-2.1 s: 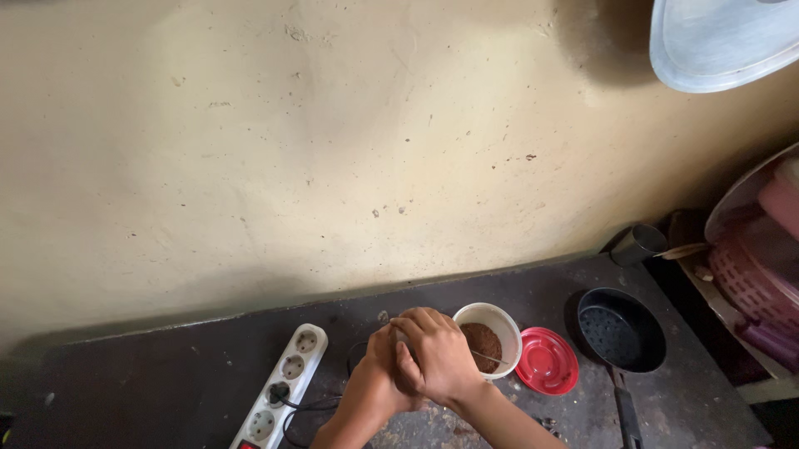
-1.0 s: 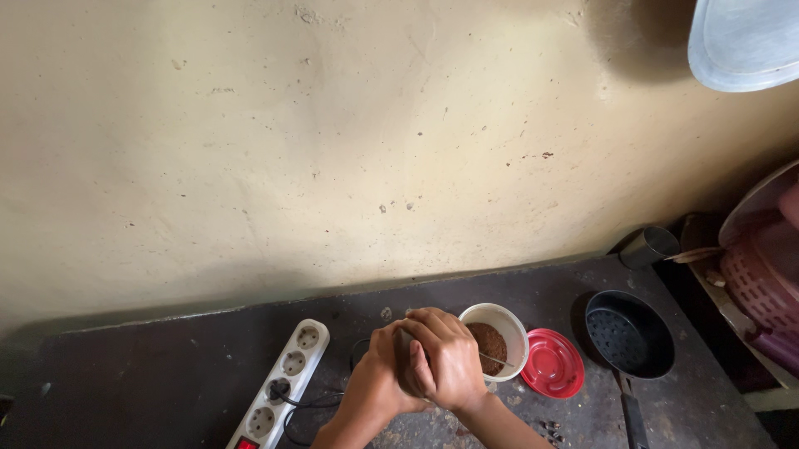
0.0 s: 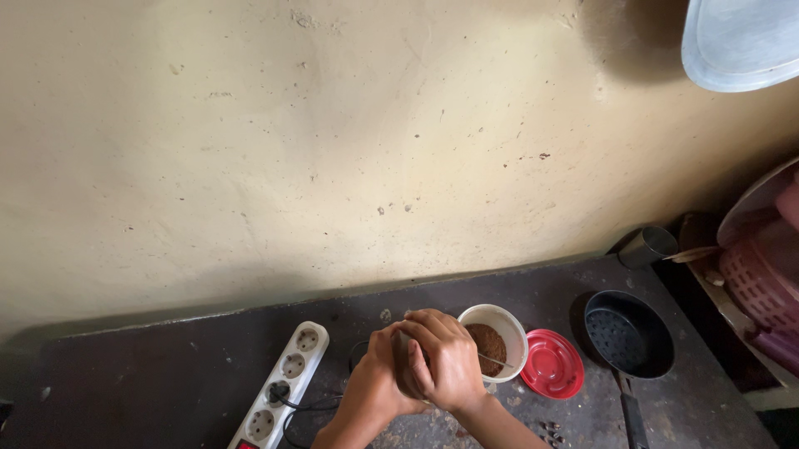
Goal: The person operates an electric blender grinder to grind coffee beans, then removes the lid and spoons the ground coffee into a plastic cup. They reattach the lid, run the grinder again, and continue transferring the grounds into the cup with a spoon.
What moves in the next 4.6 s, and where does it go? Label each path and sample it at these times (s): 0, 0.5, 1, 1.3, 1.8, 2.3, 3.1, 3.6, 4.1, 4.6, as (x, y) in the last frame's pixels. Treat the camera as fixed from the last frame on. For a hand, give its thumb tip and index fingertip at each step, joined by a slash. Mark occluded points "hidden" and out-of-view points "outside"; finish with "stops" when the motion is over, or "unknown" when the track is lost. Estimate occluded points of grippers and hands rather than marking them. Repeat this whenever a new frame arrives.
left hand: (430, 402)/(394, 329) (428, 407)/(398, 327) (427, 407)/(396, 328) (428, 404)/(396, 327) (429, 403)/(395, 328) (426, 403)/(391, 325) (430, 407)/(396, 319) (439, 389)/(401, 320) stops
right hand: (409, 341)/(404, 324) (411, 341)/(402, 324) (411, 341)/(403, 324) (411, 340)/(402, 324) (411, 338)/(404, 322) (413, 335)/(404, 320) (426, 326)/(407, 319) (413, 330)/(409, 317) (408, 337)/(408, 319) (408, 336)/(407, 320)

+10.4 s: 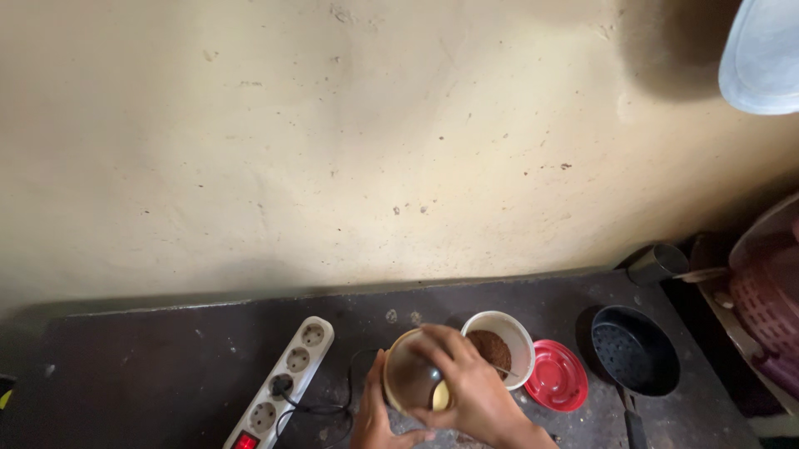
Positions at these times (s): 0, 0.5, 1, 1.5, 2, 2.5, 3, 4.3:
electric grinder body with yellow rim: (411, 387) (415, 385) (417, 383) (417, 391) (427, 370) (420, 372) (411, 382) (385, 415)
clear domed grinder lid: (418, 372) (420, 370) (421, 368) (429, 360) (486, 345) (519, 353) (519, 364) (411, 324)
left hand: (433, 435)/(375, 358) (444, 437)/(386, 348) (442, 421)/(382, 344) (444, 422)/(389, 345) (447, 422)/(375, 345) (440, 414)/(381, 347) (423, 424)/(373, 354) (360, 419)/(342, 387)
right hand: (414, 414)/(412, 341) (429, 430)/(403, 331) (436, 422)/(398, 346) (440, 418)/(414, 324) (491, 379)/(495, 294) (562, 374)/(539, 322) (566, 372)/(529, 341) (393, 347)/(444, 313)

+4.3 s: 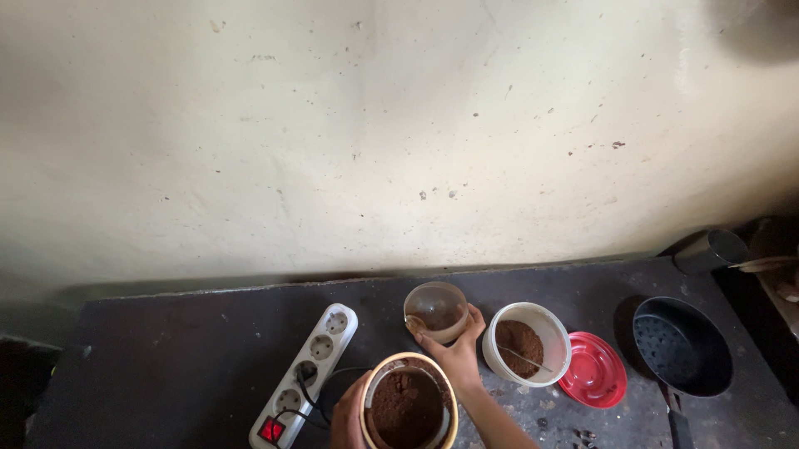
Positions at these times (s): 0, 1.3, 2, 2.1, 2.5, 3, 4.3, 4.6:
electric grinder body with yellow rim: (408, 405) (486, 392) (478, 391) (479, 391) (485, 390) (491, 387) (492, 389) (491, 398)
white plastic cup: (527, 344) (540, 364) (570, 394) stops
metal spoon: (527, 360) (527, 360) (522, 401) (521, 402) (572, 409) (561, 396) (547, 403) (541, 423)
left hand: (383, 410)/(364, 375) (483, 415)/(449, 360) (464, 397)/(446, 363) (462, 391)/(447, 357) (497, 432)/(462, 351) (498, 433)/(471, 339) (501, 437)/(468, 347) (470, 398)/(471, 359)
right hand: (416, 335)/(471, 301) (544, 396)/(559, 373) (526, 404)/(526, 400) (532, 411)/(530, 410) (582, 405)/(564, 393) (583, 390)/(596, 386) (562, 395)/(579, 388) (548, 423)/(561, 415)

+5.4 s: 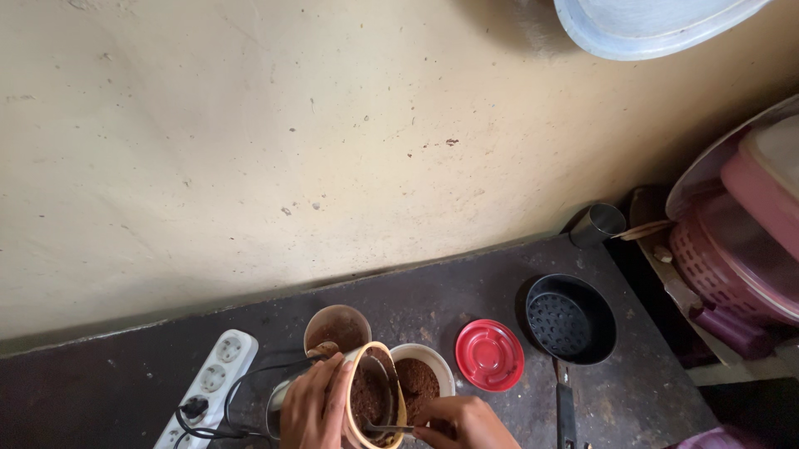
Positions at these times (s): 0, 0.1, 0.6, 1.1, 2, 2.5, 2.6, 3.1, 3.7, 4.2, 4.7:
electric grinder body with yellow rim: (355, 399) (355, 398) (355, 399) (356, 399) (355, 400) (355, 401) (356, 400) (358, 402) (361, 402) (359, 408) (324, 405)
metal spoon: (392, 428) (396, 426) (399, 421) (389, 417) (395, 429) (391, 411) (387, 412) (422, 411) (436, 390) (434, 397) (445, 328)
left hand: (366, 410)/(341, 365) (366, 410)/(343, 365) (366, 410)/(349, 364) (365, 408)/(352, 364) (366, 410)/(353, 366) (368, 410)/(353, 365) (370, 413)/(352, 367) (366, 411)/(349, 368) (354, 419)/(321, 370) (330, 422)/(306, 392) (314, 406)/(276, 364)
right hand: (420, 432)/(420, 425) (426, 432)/(427, 425) (426, 434)/(424, 423) (412, 431)/(414, 424) (416, 437)/(420, 435) (422, 434)/(423, 420) (412, 429)/(415, 423) (456, 431)/(458, 419) (440, 394)/(447, 391) (433, 400)/(437, 394) (449, 374)/(445, 367)

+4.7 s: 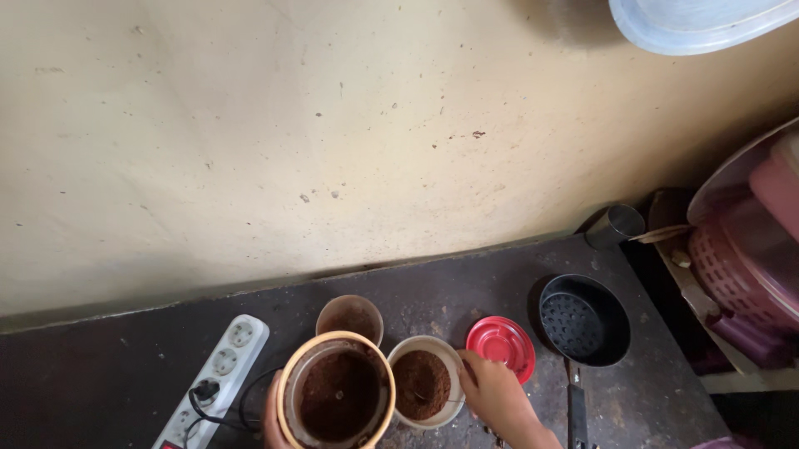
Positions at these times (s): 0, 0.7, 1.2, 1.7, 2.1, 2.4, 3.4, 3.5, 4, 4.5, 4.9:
electric grinder body with yellow rim: (336, 393) (389, 384) (387, 391) (383, 404) (383, 404) (383, 404) (383, 404) (383, 404) (374, 414) (373, 411) (372, 407)
clear domed grinder lid: (350, 318) (350, 318) (350, 318) (350, 318) (352, 326) (332, 289) (383, 387) (371, 399) stops
white plastic cup: (426, 382) (451, 303) stops
left hand: (326, 394)/(289, 350) (373, 369)/(356, 344) (369, 367)/(358, 345) (316, 345)/(299, 317) (329, 310)/(332, 305) (305, 285)/(314, 278) (316, 390)/(321, 348) (313, 413)/(314, 364) (344, 445)/(330, 366) outside/(330, 363) (378, 447)/(329, 351)
right hand: (459, 368)/(455, 361) (487, 301)/(498, 289) (461, 360)/(420, 337) (476, 354)/(440, 353) (494, 361)/(467, 350) (486, 348)/(474, 326) (397, 448)/(373, 356) outside/(346, 371) outside/(341, 382) outside/(337, 375) outside/(338, 366)

